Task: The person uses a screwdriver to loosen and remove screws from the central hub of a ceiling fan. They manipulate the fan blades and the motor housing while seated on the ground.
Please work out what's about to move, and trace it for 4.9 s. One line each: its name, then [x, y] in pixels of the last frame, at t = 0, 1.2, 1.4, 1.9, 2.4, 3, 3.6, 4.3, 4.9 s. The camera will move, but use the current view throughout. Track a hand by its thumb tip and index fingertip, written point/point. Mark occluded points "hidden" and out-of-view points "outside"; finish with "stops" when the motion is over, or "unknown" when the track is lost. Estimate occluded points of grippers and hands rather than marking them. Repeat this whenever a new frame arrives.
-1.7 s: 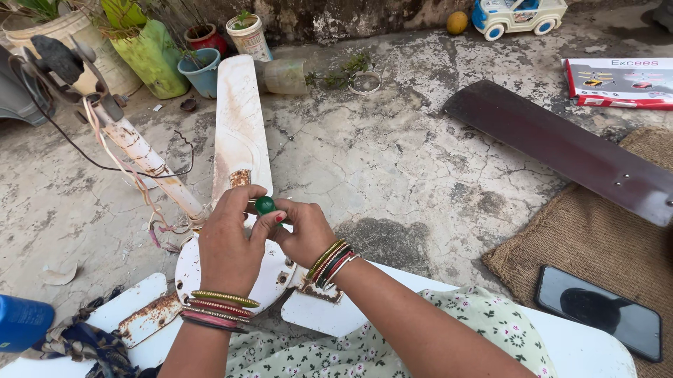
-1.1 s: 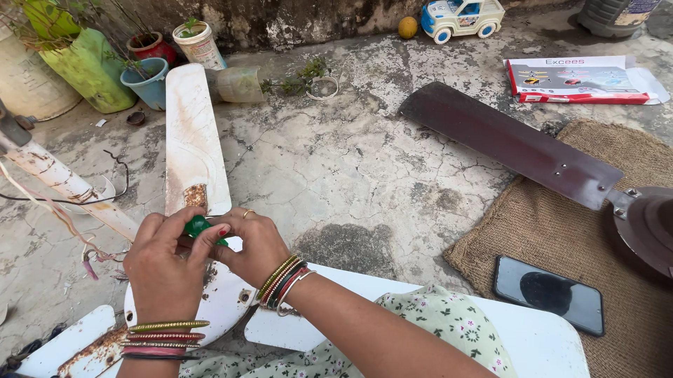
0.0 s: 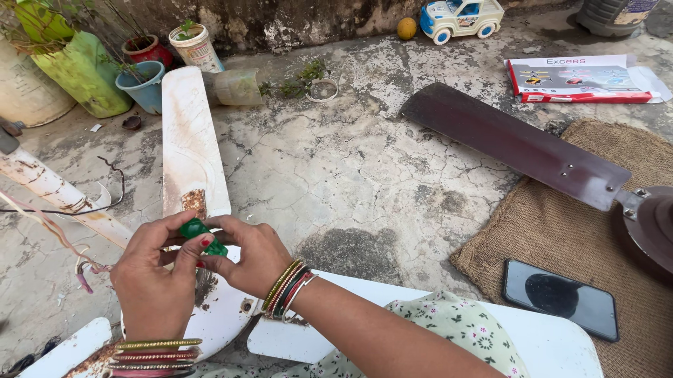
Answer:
left hand: [204, 234]/[192, 211] [210, 234]/[190, 216] [197, 236]/[200, 209] [218, 233]/[184, 220] [215, 234]/[182, 229] [216, 240]/[187, 225] [209, 235]/[182, 222] [211, 240]/[204, 203] [226, 239]/[191, 235]
right hand: [206, 262]/[206, 223] [218, 249]/[213, 227] [220, 248]/[207, 228] [211, 251]/[209, 231] [209, 262]/[204, 242] [207, 264]/[200, 234] [205, 262]/[197, 241] [216, 255]/[211, 238] [208, 260]/[208, 238]

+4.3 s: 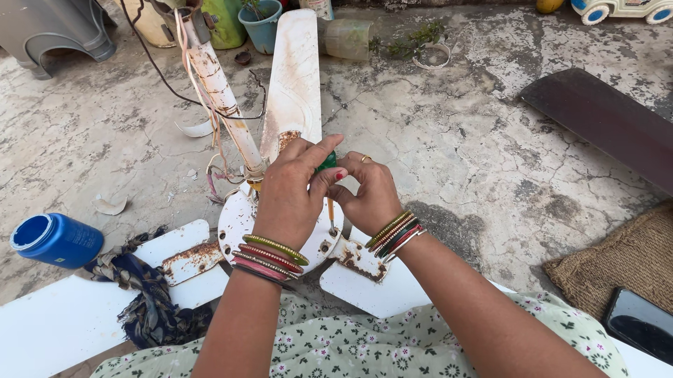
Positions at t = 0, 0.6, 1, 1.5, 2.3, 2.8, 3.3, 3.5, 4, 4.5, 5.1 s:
left hand: [337, 174]/[339, 138] [348, 176]/[319, 166] [333, 177]/[326, 151] [336, 174]/[327, 154] [344, 174]/[332, 146] [344, 172]/[320, 154] [344, 174]/[321, 156] [344, 175]/[314, 156] [343, 173]/[310, 160] [342, 170]/[308, 153] [336, 177]/[336, 139]
right hand: [328, 191]/[328, 174] [322, 193]/[326, 174] [324, 196]/[317, 173] [333, 185]/[325, 174] [321, 190]/[325, 170] stops

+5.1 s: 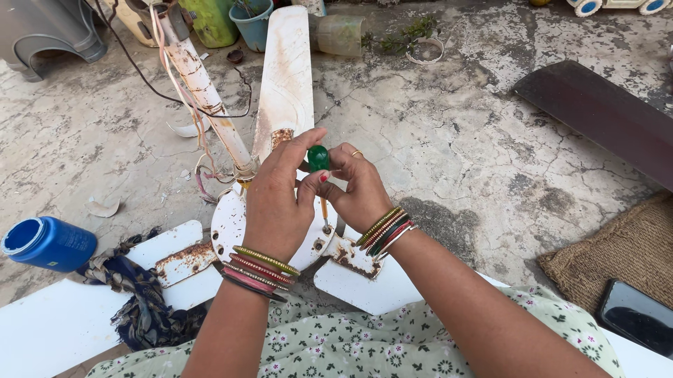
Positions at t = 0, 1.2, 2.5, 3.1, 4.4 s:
green-handled screwdriver: [321, 175] [311, 183] [283, 192] [249, 229] [269, 233]
left hand: [322, 175]/[320, 136] [312, 177]/[304, 151] [297, 177]/[266, 170] [215, 203]/[218, 206] [243, 200]/[247, 202]
right hand: [311, 185]/[309, 165] [312, 193]/[307, 172] [330, 218]/[332, 210] [326, 228]/[330, 226] [327, 229]/[330, 230]

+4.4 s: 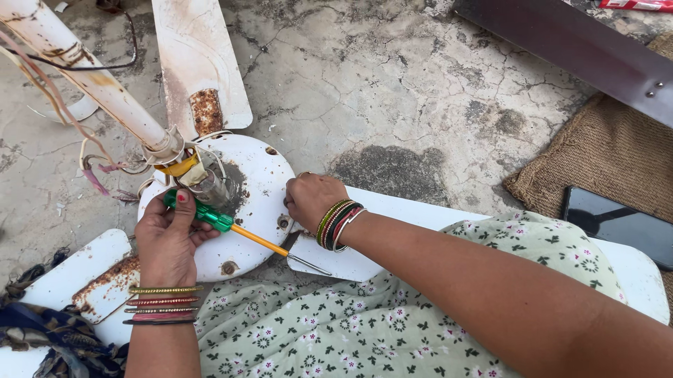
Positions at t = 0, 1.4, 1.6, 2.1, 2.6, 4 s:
green-handled screwdriver: [227, 224] [222, 237] [239, 205] [274, 172] [275, 168] [282, 149]
left hand: [184, 192]/[190, 194] [174, 205]/[176, 197] [210, 201]/[184, 182] [293, 150]/[263, 129] [299, 142]/[265, 124] [299, 126]/[261, 116]
right hand: [292, 204]/[296, 205] [302, 195]/[304, 194] [309, 182]/[302, 188] [305, 202]/[290, 195] [301, 198]/[289, 192] [280, 174]/[271, 136]

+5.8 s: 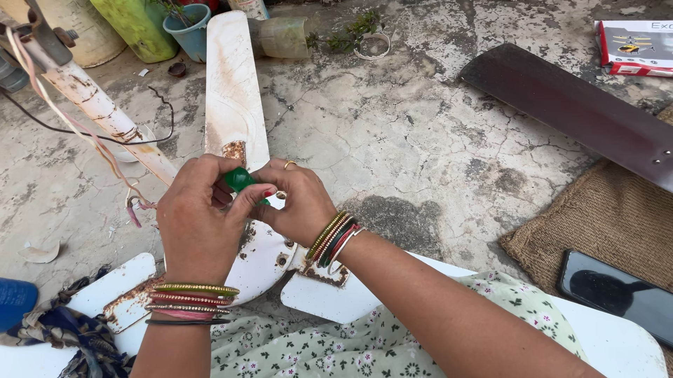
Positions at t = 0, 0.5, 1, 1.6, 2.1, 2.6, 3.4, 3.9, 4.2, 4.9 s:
green-handled screwdriver: [256, 195] [252, 193] [257, 190] [254, 196] [242, 195] [246, 209] [254, 202] [253, 203] [257, 203] [260, 201]
left hand: [267, 185]/[237, 168] [261, 180]/[229, 172] [263, 180]/[239, 158] [258, 190]/[247, 164] [234, 178]/[206, 170] [255, 184]/[212, 194] [239, 185]/[204, 204] [249, 189]/[235, 161] [257, 186]/[240, 161] [263, 185]/[240, 160]
right hand: [249, 212]/[246, 185] [251, 211]/[247, 186] [253, 208]/[253, 186] [260, 213]/[247, 189] [254, 212]/[238, 184] [262, 224]/[254, 218] [284, 205]/[266, 204] [264, 219]/[262, 213] [265, 218]/[264, 214] [270, 215]/[262, 211]

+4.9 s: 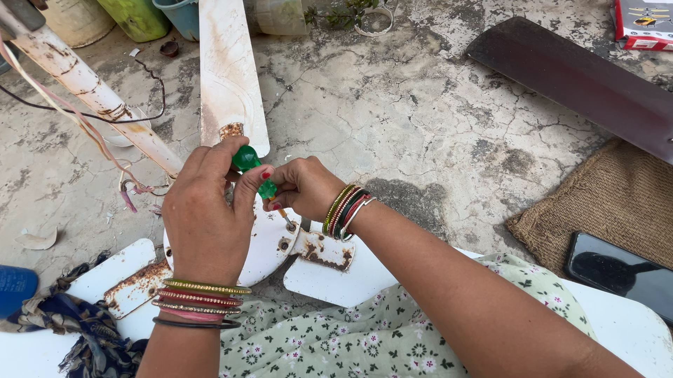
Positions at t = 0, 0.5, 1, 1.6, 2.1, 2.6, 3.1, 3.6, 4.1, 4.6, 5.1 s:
left hand: [267, 169]/[242, 142] [266, 165]/[237, 154] [267, 167]/[243, 154] [273, 172]/[238, 155] [262, 173]/[246, 138] [253, 175]/[252, 150] [264, 176]/[232, 155] [254, 168]/[244, 149] [271, 176]/[238, 166] [270, 179]/[241, 163] [268, 170]/[243, 145]
right hand: [274, 201]/[265, 197] [257, 208]/[259, 182] [257, 201]/[251, 173] [255, 201]/[253, 182] [260, 193]/[247, 170] [259, 194]/[245, 169] [259, 202]/[244, 174] [257, 208]/[254, 178] [257, 214]/[257, 186] [259, 204]/[256, 178] [257, 199]/[253, 187]

